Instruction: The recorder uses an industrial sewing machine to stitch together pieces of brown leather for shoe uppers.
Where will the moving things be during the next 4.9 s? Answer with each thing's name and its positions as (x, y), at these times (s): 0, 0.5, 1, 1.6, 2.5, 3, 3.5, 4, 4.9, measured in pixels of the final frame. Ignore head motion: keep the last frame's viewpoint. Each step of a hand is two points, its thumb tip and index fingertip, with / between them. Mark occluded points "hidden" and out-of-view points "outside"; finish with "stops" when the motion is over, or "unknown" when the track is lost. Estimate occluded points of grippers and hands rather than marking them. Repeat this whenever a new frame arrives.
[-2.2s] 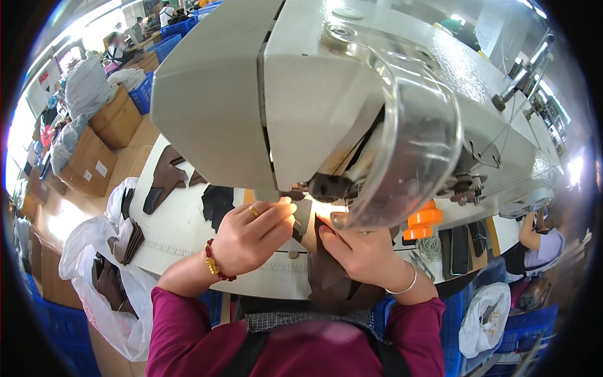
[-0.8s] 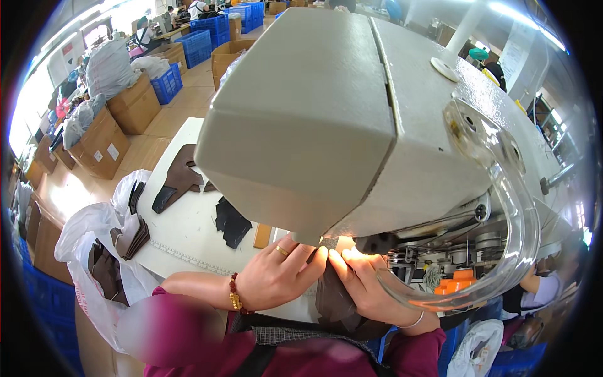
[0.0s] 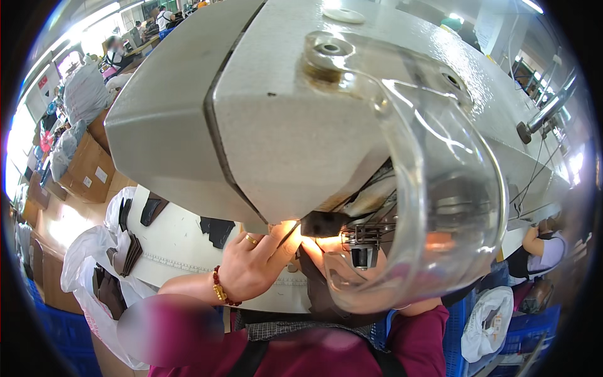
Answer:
brown leather shoe upper piece: (318, 287) (321, 288) (321, 285) (323, 279) (327, 280) (328, 277) (324, 260) (328, 248) (322, 229)
left hand: (278, 254)/(295, 234) (273, 250)/(292, 227) (274, 247)/(289, 228) (280, 245)/(292, 232) (277, 250)/(293, 234) (276, 250)/(293, 238) (278, 249)/(291, 239) (279, 235)/(289, 225) (288, 226)/(286, 219)
right hand: (340, 242)/(298, 240) (338, 249)/(303, 241) (330, 253)/(302, 238) (328, 257)/(309, 236) (347, 241)/(325, 230) (336, 261)/(317, 258) (328, 266)/(311, 262) (324, 262)/(316, 253) (333, 254)/(319, 232)

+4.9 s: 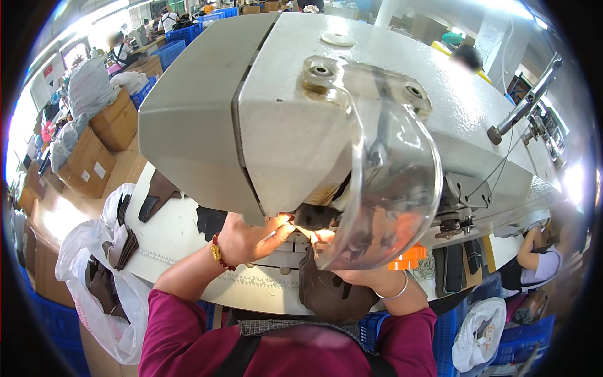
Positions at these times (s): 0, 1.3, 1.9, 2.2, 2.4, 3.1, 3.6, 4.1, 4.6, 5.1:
brown leather shoe upper piece: (316, 231) (186, 126) (162, 179) (160, 188) stops
brown leather shoe upper piece: hidden (346, 277) (346, 283) (351, 290) (357, 285) (318, 274) (314, 280) (320, 286) stops
small black patch: hidden (169, 162) (153, 197) (148, 211) stops
small black patch: hidden (215, 226) (215, 226) (215, 226) (220, 221) (273, 234) (291, 234) (297, 230) (298, 231) hidden
left hand: (283, 228)/(282, 221) (169, 139)/(179, 129) (153, 190)/(148, 181) (210, 214)/(203, 210) (226, 231)/(219, 228) (250, 233)/(258, 226) (268, 255)/(285, 235) (273, 262)/(285, 241) (280, 262)/(289, 242) (283, 259)/(288, 242)
right hand: (325, 258)/(313, 236) (361, 217)/(373, 205) (373, 222)/(377, 202) (392, 247)/(390, 217) (398, 269)/(392, 238) (326, 267)/(307, 249) (338, 243)/(305, 236) (327, 268)/(306, 241) (328, 263)/(310, 240) (327, 262)/(311, 242)

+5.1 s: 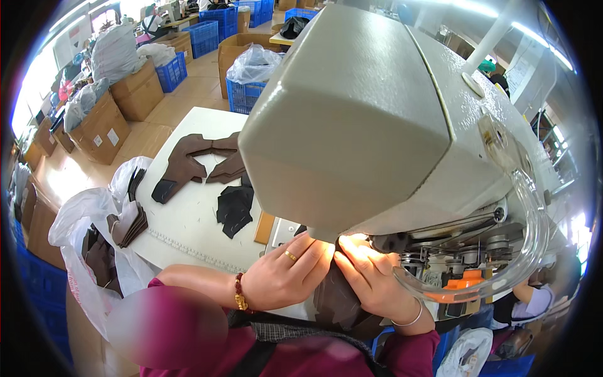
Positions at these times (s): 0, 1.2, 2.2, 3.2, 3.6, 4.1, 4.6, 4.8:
brown leather shoe upper piece: (337, 294) (338, 295) (338, 295) (343, 291) (339, 291) (342, 290) (348, 289) (348, 281)
left hand: (313, 265)/(322, 249) (306, 258)/(323, 245) (305, 251)/(321, 239) (305, 246)/(321, 236) (305, 249)/(321, 236) (297, 249)/(319, 235) (294, 252)/(317, 244) (300, 253)/(323, 247)
right hand: (354, 273)/(344, 252) (355, 271)/(341, 250) (368, 258)/(337, 245) (373, 246)/(337, 238) (358, 254)/(331, 242) (353, 266)/(341, 242) (343, 275)/(337, 269) (347, 273)/(342, 273)

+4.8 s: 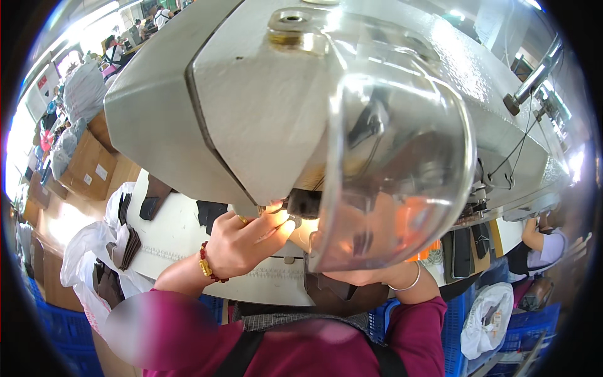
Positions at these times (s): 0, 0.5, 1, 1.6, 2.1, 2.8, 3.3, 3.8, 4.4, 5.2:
brown leather shoe upper piece: (325, 259) (315, 239) (320, 229) (311, 221) (301, 205) (197, 100) (163, 174) (157, 181) stops
brown leather shoe upper piece: hidden hidden hidden hidden hidden (353, 265) (353, 265) (364, 271) (325, 251) (323, 273)
small black patch: hidden hidden hidden hidden hidden (177, 147) (152, 203) (146, 206) stops
small black patch: hidden hidden hidden hidden hidden (218, 210) (218, 210) (221, 204) (218, 199) (295, 224)
left hand: (270, 238)/(289, 228) (273, 230)/(288, 220) (267, 222)/(282, 213) (276, 222)/(283, 209) (272, 134)/(275, 119) (181, 115)/(192, 101) (150, 183)/(147, 176) (226, 220)/(218, 217) (220, 217)/(219, 213) (274, 240)/(286, 222)
right hand: (326, 251)/(319, 252) (325, 251)/(314, 247) (332, 237)/(312, 231) (330, 238)/(321, 228) (344, 243)/(337, 239) (364, 204)/(376, 190) (371, 202)/(380, 189) (397, 240)/(393, 207) (344, 277)/(328, 252) (326, 248)/(311, 235)

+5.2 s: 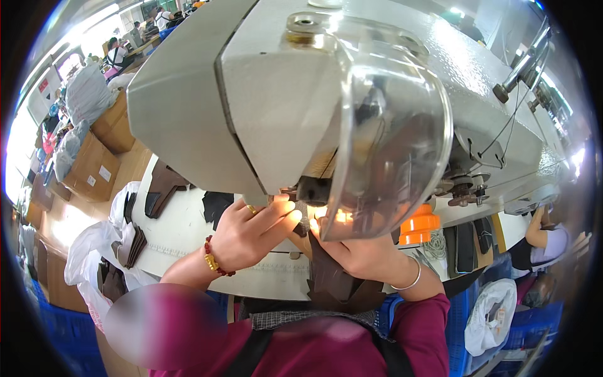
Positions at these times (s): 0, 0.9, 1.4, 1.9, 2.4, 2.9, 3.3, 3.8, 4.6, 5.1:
small black patch: (301, 219) (309, 210) (310, 209) (310, 209) (308, 208) (310, 207) (308, 207) (300, 208) hidden hidden
left hand: (281, 235)/(292, 216) (293, 237)/(298, 220) (294, 238)/(299, 219) (287, 236)/(298, 213) (287, 235)/(297, 211) (289, 230)/(300, 210) (288, 234)/(299, 213) (281, 232)/(293, 215) (284, 226)/(292, 211) (284, 226)/(292, 211)
right hand: (332, 242)/(316, 229) (340, 247)/(317, 225) (341, 247)/(317, 226) (339, 244)/(318, 221) (343, 232)/(316, 216) (339, 240)/(320, 220) (340, 235)/(315, 218) (342, 224)/(306, 218) (342, 219)/(315, 210) (334, 238)/(316, 219)

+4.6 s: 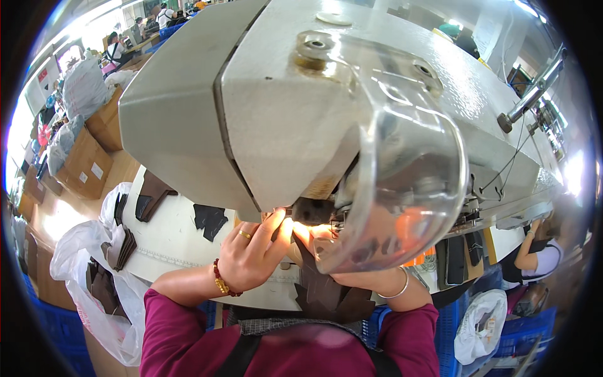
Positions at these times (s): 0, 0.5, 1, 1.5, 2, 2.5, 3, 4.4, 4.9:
brown leather shoe upper piece: (317, 281) (318, 278) (318, 277) (316, 265) (312, 255) (311, 237) (311, 231) (332, 279) (321, 266)
left hand: (276, 237)/(284, 222) (276, 237)/(284, 223) (271, 242)/(286, 229) (271, 244)/(282, 236) (268, 240)/(282, 233) (277, 230)/(284, 218) (281, 231)/(285, 216) (243, 159)/(243, 152) (257, 181)/(260, 172)
right hand: (334, 232)/(307, 222) (325, 251)/(308, 231) (322, 260)/(313, 234) (324, 259)/(310, 258) (319, 257)/(311, 255) (313, 248)/(301, 224) (323, 253)/(317, 241) (330, 220)/(341, 205) (330, 248)/(319, 230)

